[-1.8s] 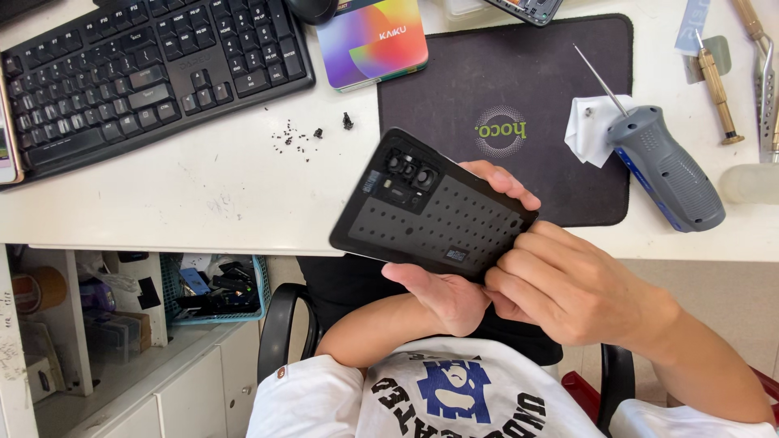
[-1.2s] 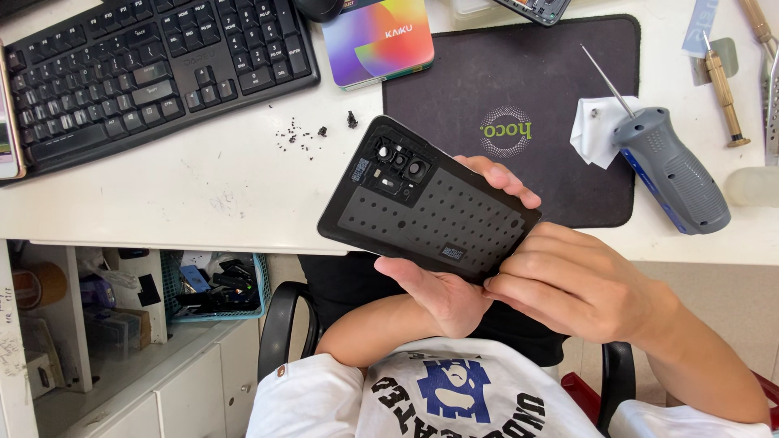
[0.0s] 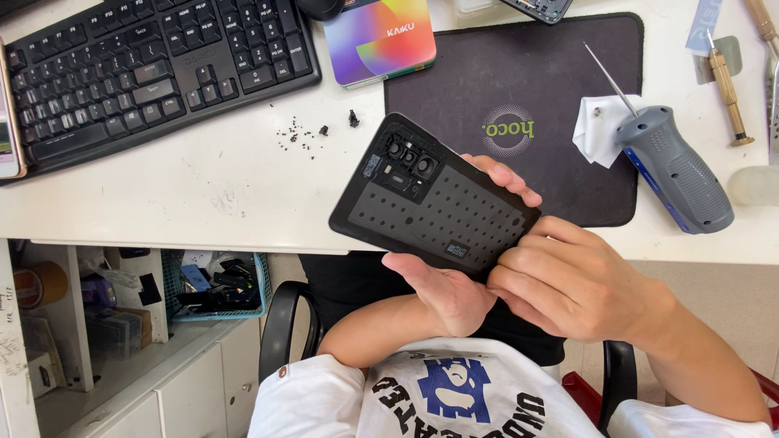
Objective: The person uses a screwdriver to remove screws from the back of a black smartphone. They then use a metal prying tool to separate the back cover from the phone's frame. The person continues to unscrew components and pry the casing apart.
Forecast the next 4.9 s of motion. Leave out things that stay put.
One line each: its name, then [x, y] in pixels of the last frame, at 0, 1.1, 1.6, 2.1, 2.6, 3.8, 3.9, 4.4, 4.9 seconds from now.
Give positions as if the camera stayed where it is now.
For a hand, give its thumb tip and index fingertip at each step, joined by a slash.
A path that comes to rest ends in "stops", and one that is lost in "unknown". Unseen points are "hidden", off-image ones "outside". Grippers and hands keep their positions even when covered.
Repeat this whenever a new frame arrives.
black phone back cover: [433, 200] [460, 202] [464, 163] [461, 164] [460, 166] [466, 167] stops
grey electric rotary tool with metal rod: [673, 168] [673, 168] [673, 168] [673, 168] [673, 168] [655, 170] [651, 176] [646, 288] [633, 290]
left hand: [376, 268]/[480, 187] [416, 223]/[429, 166] [451, 197]/[419, 151] [448, 192]/[415, 154] [449, 192]/[417, 158] [447, 196]/[418, 165] [447, 195]/[418, 164] [450, 192]/[420, 159] [451, 194]/[421, 165]
right hand: [498, 293]/[499, 272] [562, 209]/[554, 193] [554, 170]/[563, 135] [634, 183]/[657, 155] [532, 182]/[535, 160] [626, 171]/[671, 121] [625, 175]/[670, 130] [626, 286]/[644, 230] [614, 296]/[634, 239]

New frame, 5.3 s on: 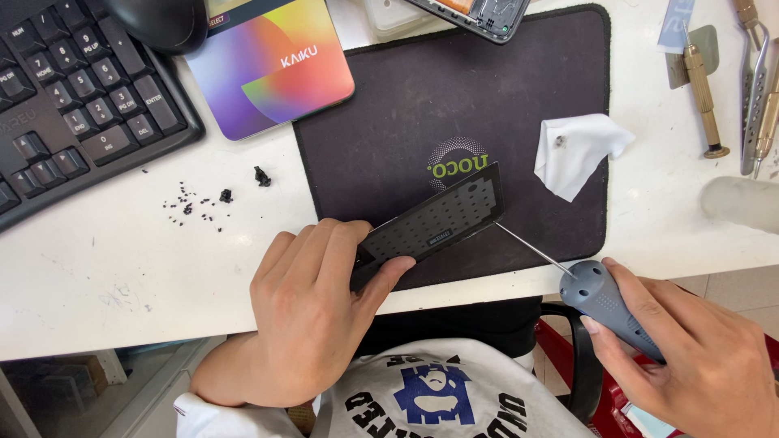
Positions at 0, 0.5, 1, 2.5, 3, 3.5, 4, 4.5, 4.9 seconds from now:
grey electric rotary tool with metal rod: [615, 311] [613, 311] [612, 310] [613, 305] [611, 305] [610, 307] [600, 309] [603, 312] [662, 236]
right hand: [598, 332]/[618, 268] [598, 331]/[617, 271] [598, 331]/[617, 272] [598, 331]/[615, 267] [595, 329]/[614, 268] [590, 327]/[612, 269] [579, 325]/[604, 273] [585, 327]/[607, 273] [633, 238]/[710, 193]

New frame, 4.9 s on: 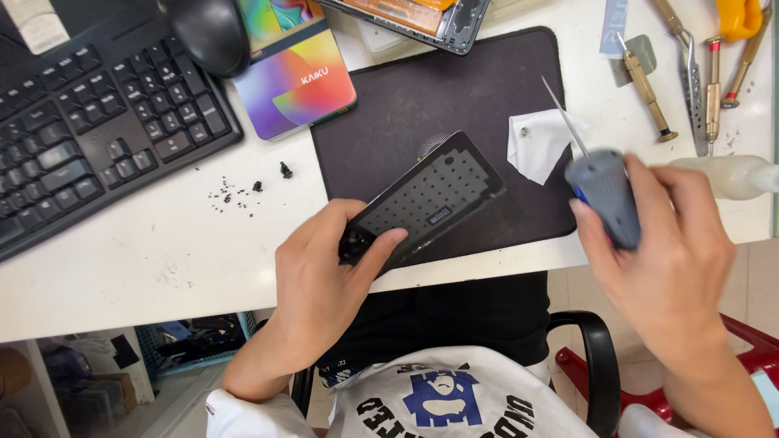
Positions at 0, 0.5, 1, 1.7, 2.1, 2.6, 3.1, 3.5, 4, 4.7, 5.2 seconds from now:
black phone back cover: [420, 204] [418, 228] [409, 244] [426, 235] [428, 238] [431, 240] [420, 242] [421, 244] [402, 240] [394, 213] [379, 208]
grey electric rotary tool with metal rod: [607, 200] [595, 166] stops
black adhesive strip: hidden hidden hidden hidden hidden hidden hidden hidden [437, 219] [425, 232] [421, 264]
left hand: [399, 233]/[367, 216] [401, 259]/[375, 266] [411, 245]/[406, 237] [430, 248]/[412, 249] [428, 249]/[414, 253] [430, 250]/[412, 257] [421, 249]/[402, 264] [423, 254]/[402, 260] [416, 228]/[397, 223] [405, 192]/[382, 188] [391, 177]/[369, 157]
right hand: [586, 205]/[633, 158] [525, 217]/[537, 176] [473, 205]/[487, 169] [480, 186]/[483, 173] [473, 175]/[486, 172] [471, 187]/[487, 184] [492, 202]/[510, 190] [464, 192]/[474, 189] [445, 204]/[453, 202] [431, 240]/[436, 242] [427, 294]/[430, 295]

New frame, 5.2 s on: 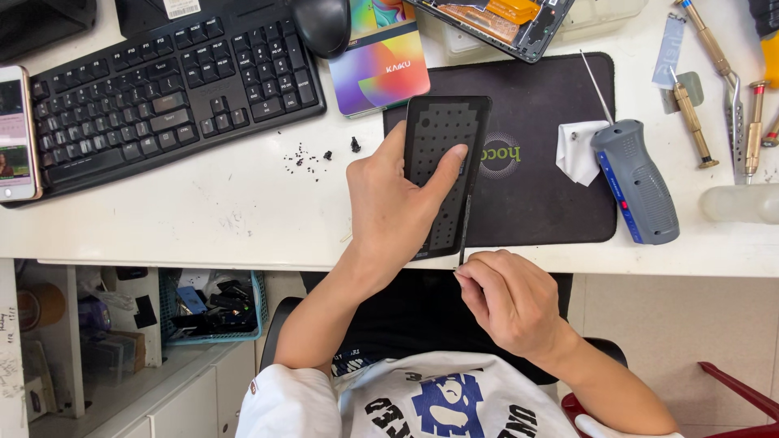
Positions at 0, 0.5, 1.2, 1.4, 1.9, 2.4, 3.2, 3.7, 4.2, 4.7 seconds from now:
black phone back cover: [441, 176] [437, 182] [436, 187] [437, 185] [432, 179] [393, 162] [423, 161] [457, 160] [447, 167] [447, 167]
black adhesive strip: [464, 240] [462, 260] [457, 293] [454, 301] [452, 304] [471, 360] [544, 299] [498, 284] [449, 269] [316, 156]
left hand: [458, 149]/[440, 132] [460, 152]/[445, 128] [456, 158]/[447, 135] [458, 159]/[448, 135] [453, 149]/[439, 131] [411, 133]/[399, 113] [440, 136]/[417, 125] [468, 191]/[461, 125] [431, 289]/[431, 277] [302, 165]/[305, 141]
right hand: [464, 269]/[469, 266] [466, 305]/[470, 303] [457, 344]/[467, 343] [452, 353]/[461, 349] [447, 374]/[456, 369] [483, 374]/[489, 365] [537, 299]/[559, 278] [518, 271]/[514, 254] [459, 284]/[452, 269] [661, 207]/[656, 194]

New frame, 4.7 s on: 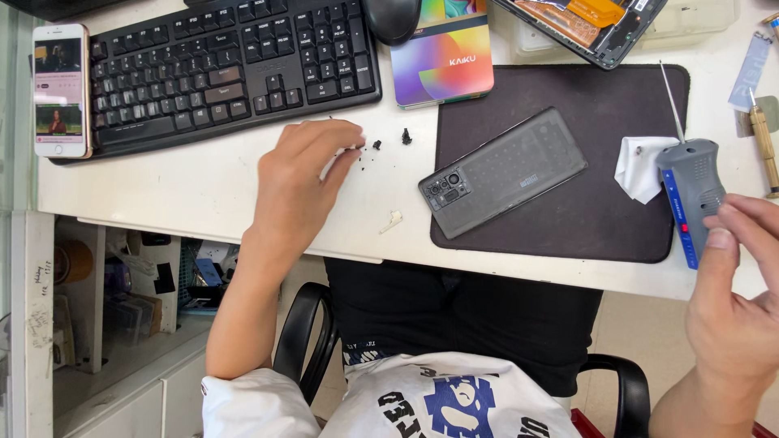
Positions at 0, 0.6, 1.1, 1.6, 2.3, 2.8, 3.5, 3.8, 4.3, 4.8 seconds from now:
grey electric rotary tool with metal rod: [695, 201] [695, 196] [705, 287] [638, 319] [628, 317] [614, 327] [608, 327] [610, 325] [600, 329] [596, 331]
black adhesive strip: [360, 146] [359, 162] stops
left hand: [350, 154]/[358, 130] [463, 201]/[443, 149] [487, 208]/[478, 165] [486, 208]/[472, 169] stops
right hand: [725, 241]/[722, 226] [663, 226]/[734, 182] [672, 289]/[718, 259] [628, 330]/[649, 283] [609, 328]/[639, 283] [600, 341]/[625, 293] [598, 341]/[619, 293] [596, 340]/[622, 294] [589, 344]/[614, 299] [580, 347]/[607, 297]

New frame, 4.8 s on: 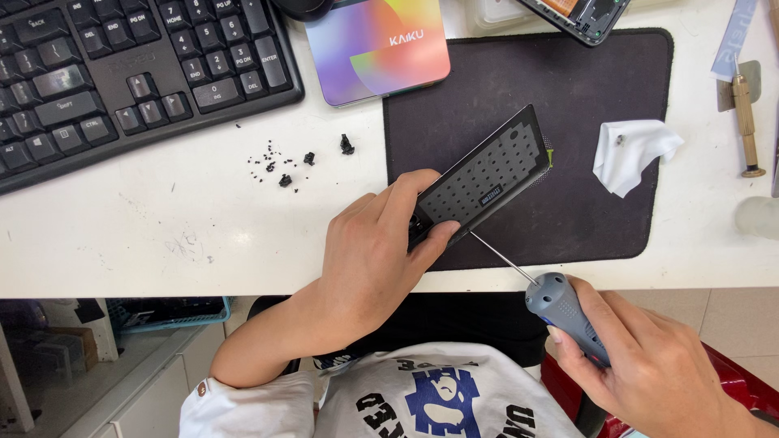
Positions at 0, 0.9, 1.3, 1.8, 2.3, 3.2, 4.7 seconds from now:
black phone back cover: [475, 180] [474, 180] [472, 181] [474, 180] [478, 183] [495, 196] [495, 196]
grey electric rotary tool with metal rod: [570, 320] [568, 318] [570, 316] [574, 315] [604, 306] [581, 354] [629, 306]
left hand: [450, 226]/[428, 177] [451, 226]/[428, 176] [451, 226]/[428, 176] [451, 226]/[428, 175] [453, 230]/[439, 162] [530, 312]/[543, 311] [293, 179]/[292, 163]
right hand: [556, 341]/[580, 286] [560, 340]/[579, 282] [561, 338]/[586, 284] [565, 336]/[586, 278] [586, 319]/[613, 275] [551, 356]/[588, 314] [602, 305]/[639, 274]

